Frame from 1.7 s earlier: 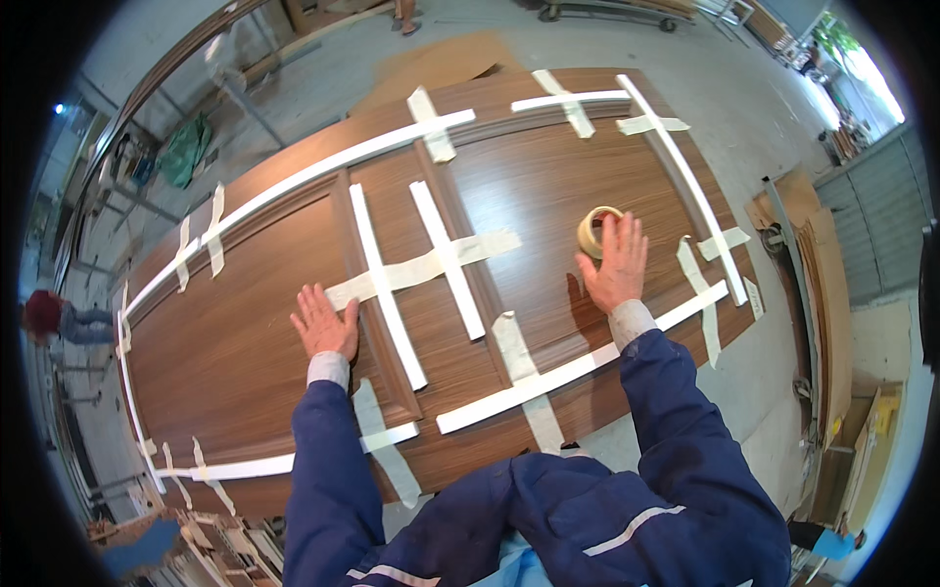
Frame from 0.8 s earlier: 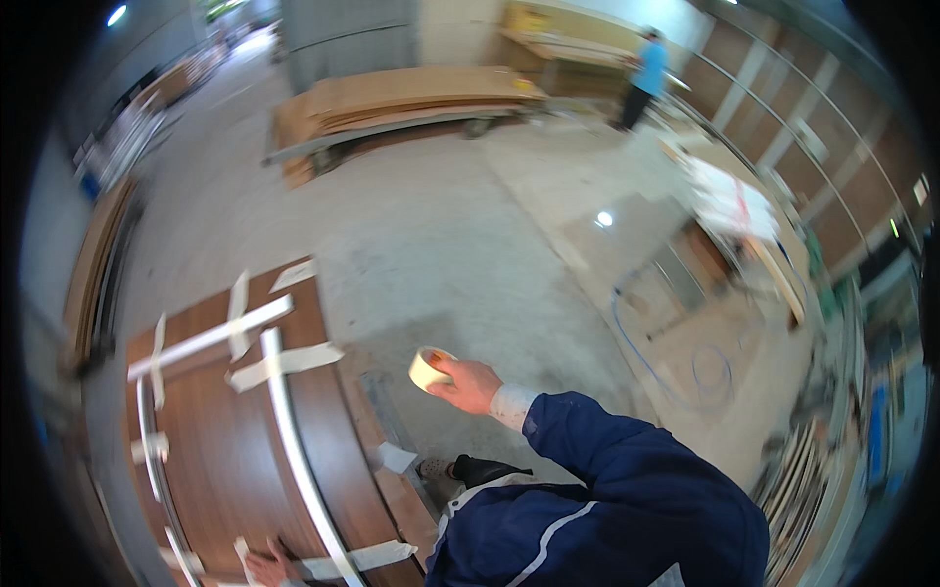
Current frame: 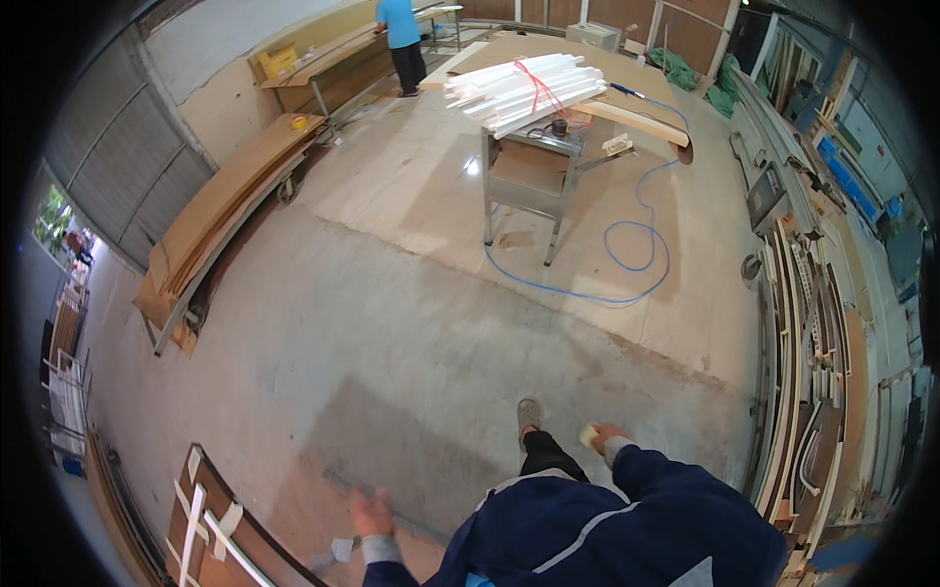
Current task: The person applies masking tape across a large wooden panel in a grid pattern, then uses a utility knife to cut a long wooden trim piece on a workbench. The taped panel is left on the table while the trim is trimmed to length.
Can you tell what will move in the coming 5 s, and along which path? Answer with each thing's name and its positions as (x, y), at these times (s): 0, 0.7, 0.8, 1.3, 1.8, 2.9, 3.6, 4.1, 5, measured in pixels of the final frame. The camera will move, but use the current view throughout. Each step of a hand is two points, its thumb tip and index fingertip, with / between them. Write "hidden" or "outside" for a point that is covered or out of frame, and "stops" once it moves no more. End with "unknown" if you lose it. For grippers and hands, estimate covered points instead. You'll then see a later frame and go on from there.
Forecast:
masking tape roll: (590, 436) (543, 174) (546, 163) (564, 138) (541, 108) hidden hidden hidden hidden
left hand: (376, 497)/(355, 488) (410, 433)/(406, 439) (402, 395)/(395, 399) (406, 324)/(401, 337) (415, 312)/(411, 333) (336, 177)/(332, 191) (322, 123)/(320, 130) (324, 65)/(321, 67) (296, 84)/(292, 84)
right hand: (595, 439)/(597, 434) (550, 195)/(553, 190) (555, 180)/(557, 177) (566, 156)/(567, 153) (456, 151)/(454, 148) (409, 143)/(418, 147) (416, 120)/(422, 123) (387, 72)/(391, 76) (382, 62)/(386, 65)

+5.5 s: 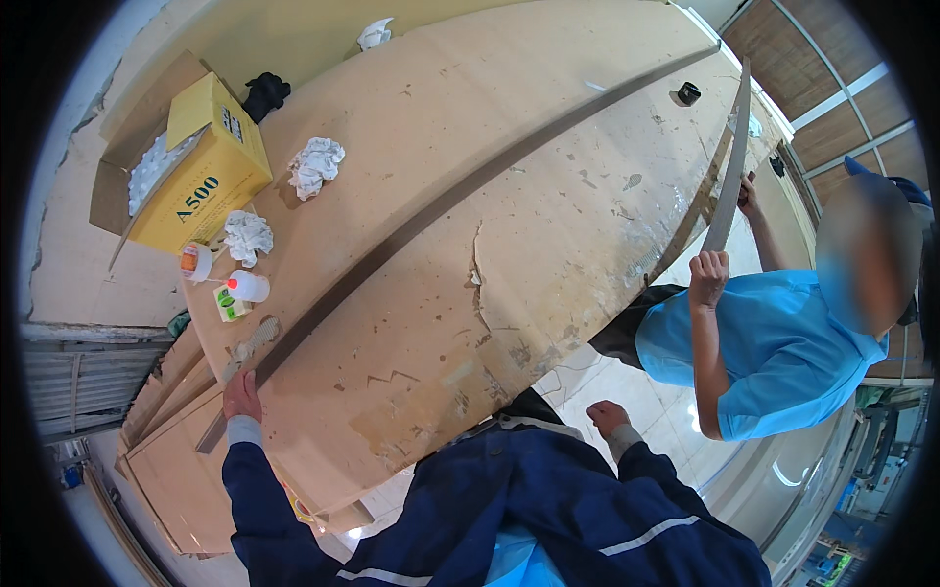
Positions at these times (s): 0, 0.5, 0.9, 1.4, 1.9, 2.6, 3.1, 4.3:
long dark wooden trim strip: (470, 182) (460, 170) (446, 192) (479, 167) (479, 166) (461, 181) (470, 170) (436, 198)
left hand: (249, 374)/(247, 370) (258, 373)/(231, 358) (280, 382)/(255, 355) (317, 389)/(282, 363) (281, 360)/(265, 342) (311, 382)/(284, 357) (286, 359)/(264, 339) (286, 354)/(271, 340)
right hand: (587, 409)/(588, 411) (587, 415)/(589, 418) (596, 422)/(596, 431) (584, 416)/(587, 418) (579, 422)/(583, 425) (580, 425)/(582, 430) (584, 420)/(588, 424) (586, 433)/(590, 434)

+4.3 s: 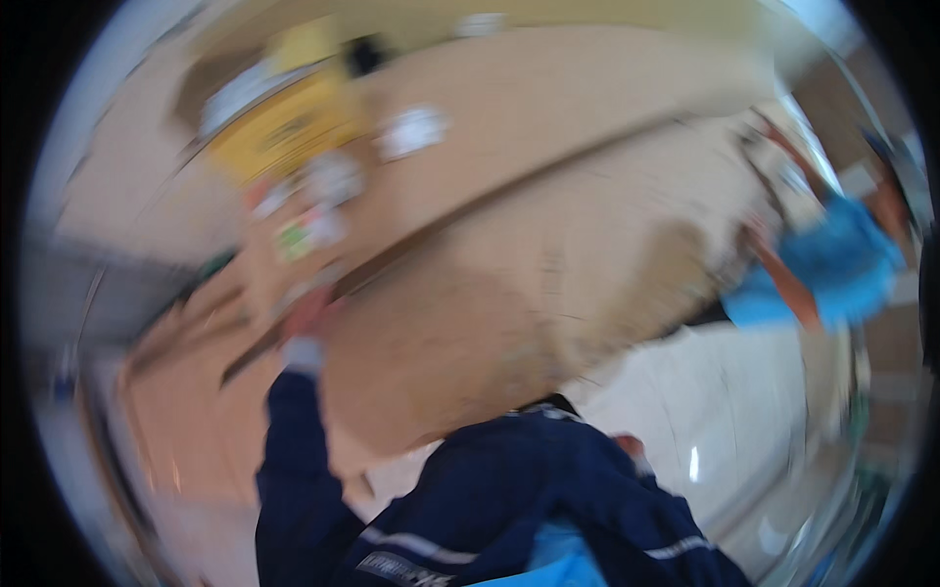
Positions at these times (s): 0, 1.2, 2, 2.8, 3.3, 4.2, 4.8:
long dark wooden trim strip: (514, 185) (475, 215) (545, 177) (545, 161) (537, 165) (536, 175) (484, 210)
left hand: (336, 303)/(323, 287) (228, 385)/(234, 380) (254, 413)/(249, 403) (402, 260)/(389, 235) (398, 266)/(383, 237) (409, 270)/(386, 248) (300, 334)/(268, 333)
right hand: (608, 440)/(611, 443) (627, 424)/(629, 428) (591, 450)/(596, 450) (579, 469)/(578, 471) (585, 455)/(587, 458) (590, 450)/(595, 449) (625, 405)/(629, 410)

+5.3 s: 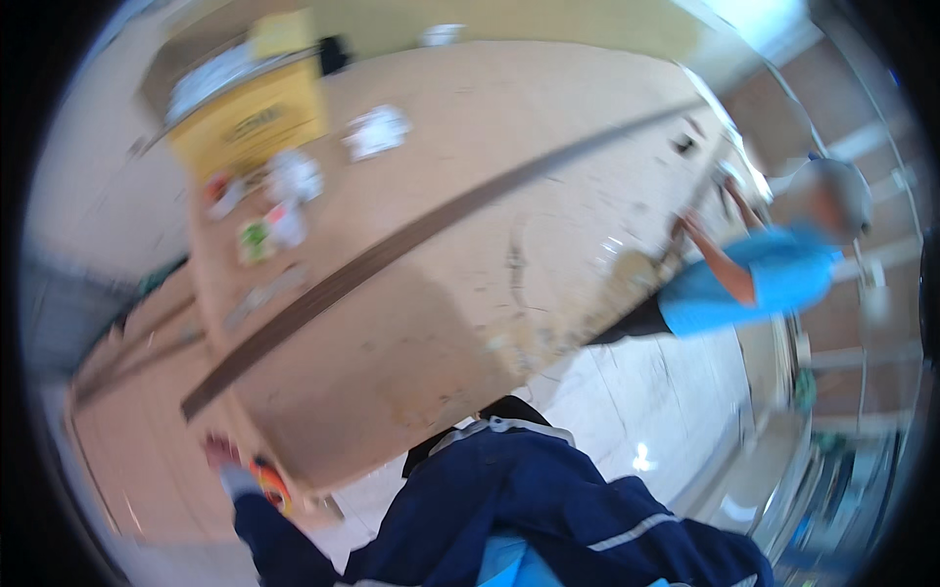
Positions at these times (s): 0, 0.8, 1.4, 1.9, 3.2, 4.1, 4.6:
long dark wooden trim strip: (477, 198) (477, 198) (477, 198) (477, 198) (477, 198) (455, 196) (442, 228)
green utility knife: hidden hidden hidden hidden (453, 532) (452, 470) (314, 519)
left hand: (204, 439)/(211, 433) (457, 470)/(443, 468) (449, 509)/(444, 506) (428, 499)/(423, 497) (453, 544)/(445, 538) (200, 413)/(196, 415) (213, 402)/(213, 393)
right hand: (584, 440)/(586, 446) (549, 464)/(553, 466) (557, 447)/(556, 448) (556, 437)/(556, 438) (567, 421)/(568, 418) (457, 496)/(444, 458) (324, 540)/(316, 524)

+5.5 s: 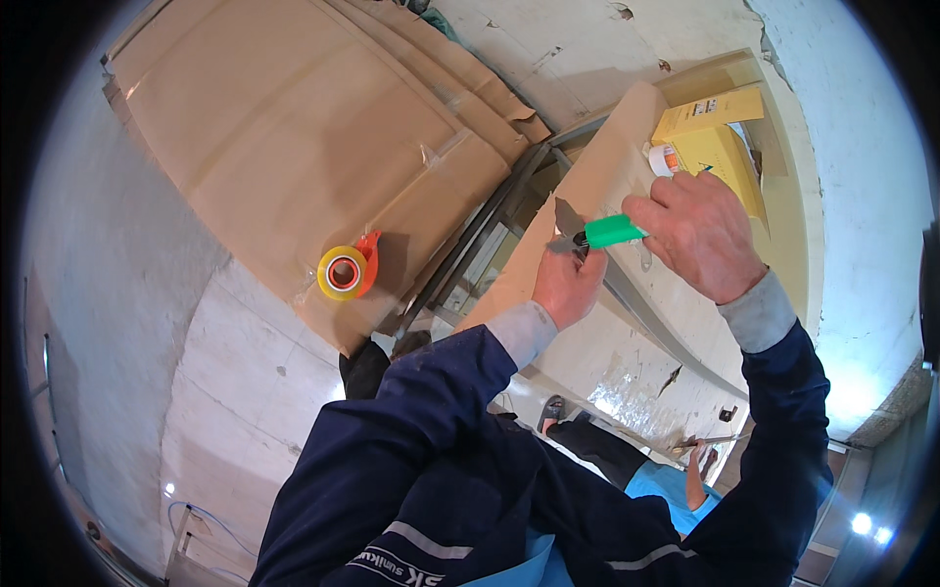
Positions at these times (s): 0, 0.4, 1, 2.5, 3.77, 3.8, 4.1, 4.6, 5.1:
long dark wooden trim strip: (668, 340) (670, 342) (667, 334) (632, 312) (543, 271) (537, 269) (554, 275) (498, 259) (666, 333)
green utility knife: (617, 230) (614, 226) (613, 199) (530, 486) (648, 420) (648, 420) (646, 418) (643, 429) (651, 446)
left hand: (599, 248)/(597, 239) (598, 246)/(595, 243) (598, 257)/(600, 239) (424, 172)/(439, 129) (403, 173)/(418, 156) (392, 167)/(407, 148) (459, 210)/(483, 185) (389, 156)/(411, 119) (683, 378)/(704, 359)
right hand: (653, 232)/(647, 214) (651, 230)/(637, 204) (652, 194)/(640, 174) (522, 480)/(516, 482) (643, 411)/(635, 415) (644, 410)/(636, 414) (640, 404)/(634, 407) (638, 423)/(635, 420) (652, 446)/(651, 437)

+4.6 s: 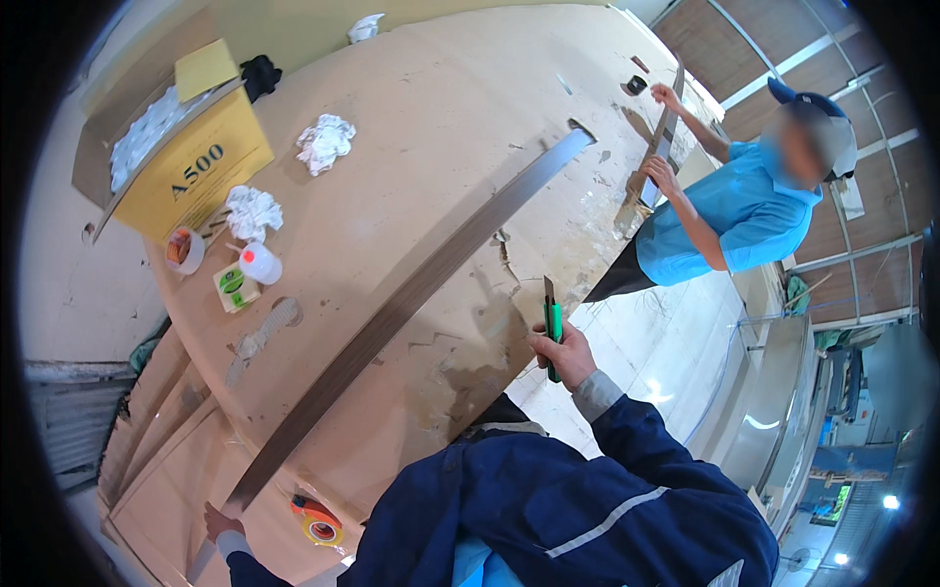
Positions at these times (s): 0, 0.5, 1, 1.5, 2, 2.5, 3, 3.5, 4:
long dark wooden trim strip: (323, 390) (350, 379) (460, 258) (451, 330) (452, 332) (449, 329) (447, 340) stops
green utility knife: (552, 326) (586, 319) (610, 265) (572, 281) (576, 278) (593, 255) (587, 269) stops
left hand: (232, 514)/(205, 491) (507, 222)/(490, 172) (460, 300)/(443, 272) (452, 361)/(442, 332) (458, 365)/(444, 336) (454, 368)/(438, 337) stops
right hand: (534, 338)/(533, 331) (582, 328)/(577, 306) (611, 276)/(602, 261) (568, 299)/(580, 272) (571, 295)/(586, 269) (597, 269)/(589, 256) (598, 278)/(577, 276) (594, 284)/(575, 279) (592, 284)/(575, 280)

